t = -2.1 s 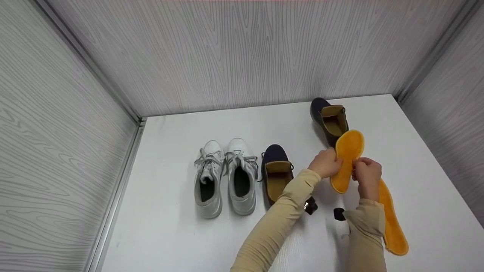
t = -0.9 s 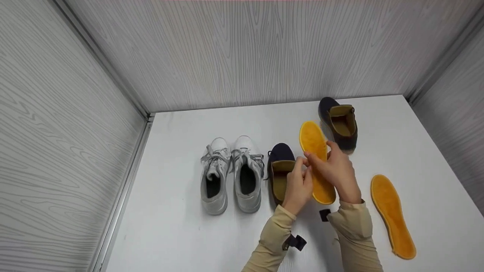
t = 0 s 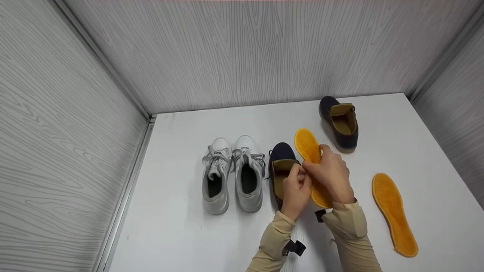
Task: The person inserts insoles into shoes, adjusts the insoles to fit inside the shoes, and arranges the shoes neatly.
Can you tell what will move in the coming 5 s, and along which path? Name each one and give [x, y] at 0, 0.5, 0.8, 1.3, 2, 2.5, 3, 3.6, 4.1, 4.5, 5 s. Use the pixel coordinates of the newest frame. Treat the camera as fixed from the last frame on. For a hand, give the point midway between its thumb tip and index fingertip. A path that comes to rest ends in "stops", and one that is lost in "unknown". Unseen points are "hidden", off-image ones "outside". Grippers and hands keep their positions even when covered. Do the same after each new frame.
orange insole: [314, 168] [313, 167] [308, 171] [301, 189] [293, 198] [285, 190] [286, 188] [284, 180] [284, 179] [284, 178] [287, 184]
left hand: [304, 170] [282, 157] [280, 155] [280, 153] [279, 154] [278, 154] [278, 154] [278, 154] [278, 154] [277, 155] [274, 156]
right hand: [310, 151] [306, 150] [299, 158] [291, 180] [284, 192] [279, 188] [280, 206] [278, 187] [279, 187] [279, 186] [297, 178]

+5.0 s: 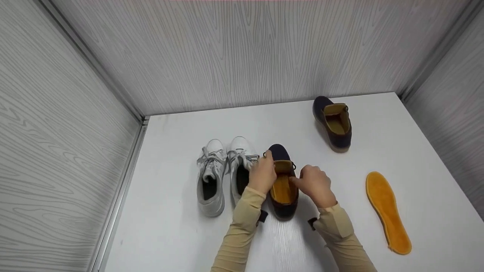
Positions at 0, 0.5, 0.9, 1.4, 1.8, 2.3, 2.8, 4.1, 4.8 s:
orange insole: [282, 184] [282, 184] [282, 184] [281, 184] [280, 184] [280, 184] [278, 169] stops
navy loafer: [282, 181] [281, 181] [280, 181] [280, 181] [280, 181] [280, 181] [277, 166] stops
left hand: [269, 157] [268, 176] [268, 179] [268, 180] [268, 181] [267, 182] [265, 166] [262, 162] [262, 163]
right hand: [292, 179] [292, 185] [291, 186] [290, 186] [290, 185] [290, 184] [286, 169] stops

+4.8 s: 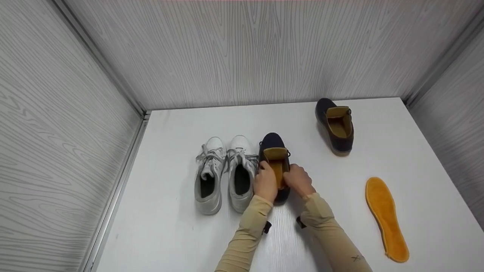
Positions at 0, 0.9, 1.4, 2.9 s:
left hand: [262, 163] [289, 143] [312, 137] [331, 142]
right hand: [284, 171] [301, 155] [330, 150] [344, 136]

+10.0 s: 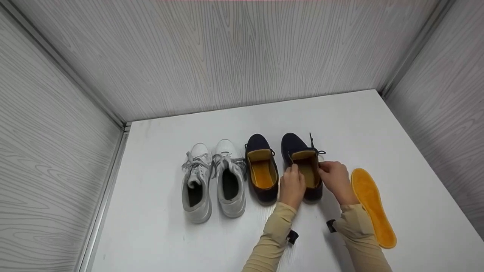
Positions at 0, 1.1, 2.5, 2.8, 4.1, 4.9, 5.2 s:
orange insole: [374, 208] hidden [369, 208] [368, 206] [327, 197] [318, 193] [315, 188]
left hand: [296, 168] [316, 168] [356, 202] [358, 199] [302, 168] [293, 153] [292, 150]
right hand: [313, 163] [337, 169] [364, 200] unknown

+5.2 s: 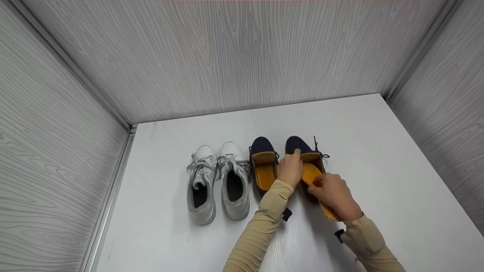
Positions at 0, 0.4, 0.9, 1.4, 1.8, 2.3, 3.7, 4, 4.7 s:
orange insole: [320, 190] [314, 182] [311, 178] [308, 173] stops

